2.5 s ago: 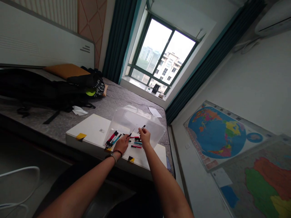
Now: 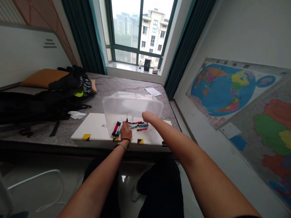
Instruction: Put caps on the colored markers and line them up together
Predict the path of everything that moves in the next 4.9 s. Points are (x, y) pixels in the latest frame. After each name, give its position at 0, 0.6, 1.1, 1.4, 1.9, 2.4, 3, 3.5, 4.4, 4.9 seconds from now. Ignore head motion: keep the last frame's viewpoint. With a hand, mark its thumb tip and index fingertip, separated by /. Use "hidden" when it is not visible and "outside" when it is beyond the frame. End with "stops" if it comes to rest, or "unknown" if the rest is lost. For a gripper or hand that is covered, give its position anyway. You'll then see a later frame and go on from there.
black pen tip section with refill: (127, 121) (128, 121) (129, 121) (130, 121) (130, 121) stops
left hand: (127, 123)/(129, 123) (128, 123)/(130, 124) (129, 124)/(130, 123) (129, 124)/(130, 123) (130, 124)/(131, 123) (131, 124)/(132, 123) stops

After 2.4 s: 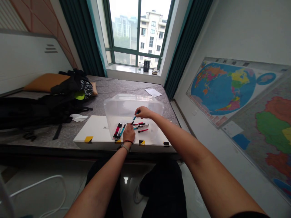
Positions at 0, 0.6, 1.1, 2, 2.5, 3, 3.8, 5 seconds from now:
teal and black marker: (136, 116) (137, 118) (140, 120) (142, 113) (140, 121) (137, 122) (133, 121) (131, 120)
left hand: (132, 126)/(133, 124) (133, 126)/(134, 124) (135, 126)/(135, 125) (135, 126)/(135, 125) (134, 126)/(133, 125) (134, 125)/(131, 124) (132, 124)/(129, 124) (130, 123)/(127, 124)
right hand: (137, 117)/(135, 116) (135, 117)/(137, 119) (136, 121)/(136, 122) (139, 116)/(138, 116) (142, 124)/(144, 124) (138, 122)/(138, 121) (140, 125)/(139, 124) unknown

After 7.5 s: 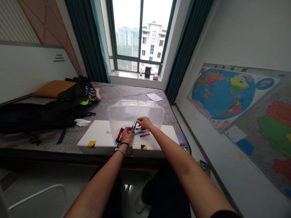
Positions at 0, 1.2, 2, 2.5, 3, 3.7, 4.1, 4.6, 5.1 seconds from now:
right hand: (138, 122)/(137, 121) (139, 129)/(139, 129) (139, 120)/(137, 120) (138, 122)/(138, 121) (141, 124)/(139, 122) (143, 127)/(141, 126) (140, 131)/(138, 130) stops

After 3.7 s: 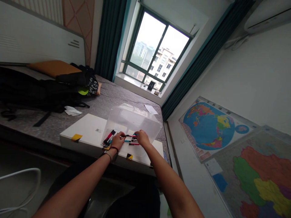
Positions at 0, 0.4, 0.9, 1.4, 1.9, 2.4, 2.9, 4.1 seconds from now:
right hand: (136, 135)/(134, 134) (131, 139)/(130, 137) (131, 140)/(129, 138) (131, 141)/(131, 138) (134, 139)/(134, 138) stops

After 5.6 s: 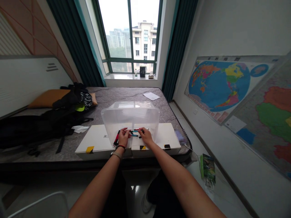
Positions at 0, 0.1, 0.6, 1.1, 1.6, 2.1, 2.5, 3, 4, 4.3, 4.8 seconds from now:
teal and black marker: hidden hidden hidden hidden hidden (137, 130) (122, 127) (121, 128) (133, 127) stops
left hand: (129, 130)/(127, 129) (129, 130)/(127, 129) (130, 131)/(129, 130) (131, 132)/(129, 129) (136, 134)/(135, 131) (135, 133)/(136, 132) (123, 131)/(123, 130) (123, 132)/(123, 130) (132, 133)/(132, 131) stops
right hand: (139, 130)/(138, 131) (139, 130)/(139, 131) (139, 130)/(139, 132) (141, 129)/(141, 130) (142, 128)/(142, 130) (143, 127)/(142, 125) (133, 129)/(131, 129) (127, 133)/(127, 133) (137, 120)/(135, 120) stops

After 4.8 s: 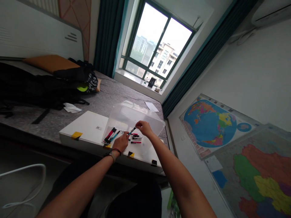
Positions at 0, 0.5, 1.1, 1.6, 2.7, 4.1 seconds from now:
teal and black marker: (132, 131) (132, 131) (135, 135) (135, 135) (136, 140) (119, 132)
left hand: (129, 136)/(128, 134) (129, 136)/(129, 134) (131, 138)/(131, 135) (131, 138)/(131, 135) (132, 138)/(134, 138) (116, 140)/(123, 137)
right hand: (137, 127)/(135, 126) (136, 126)/(135, 127) (138, 127)/(140, 133) (139, 130)/(141, 133) (142, 140)/(139, 145) (115, 141)/(113, 144)

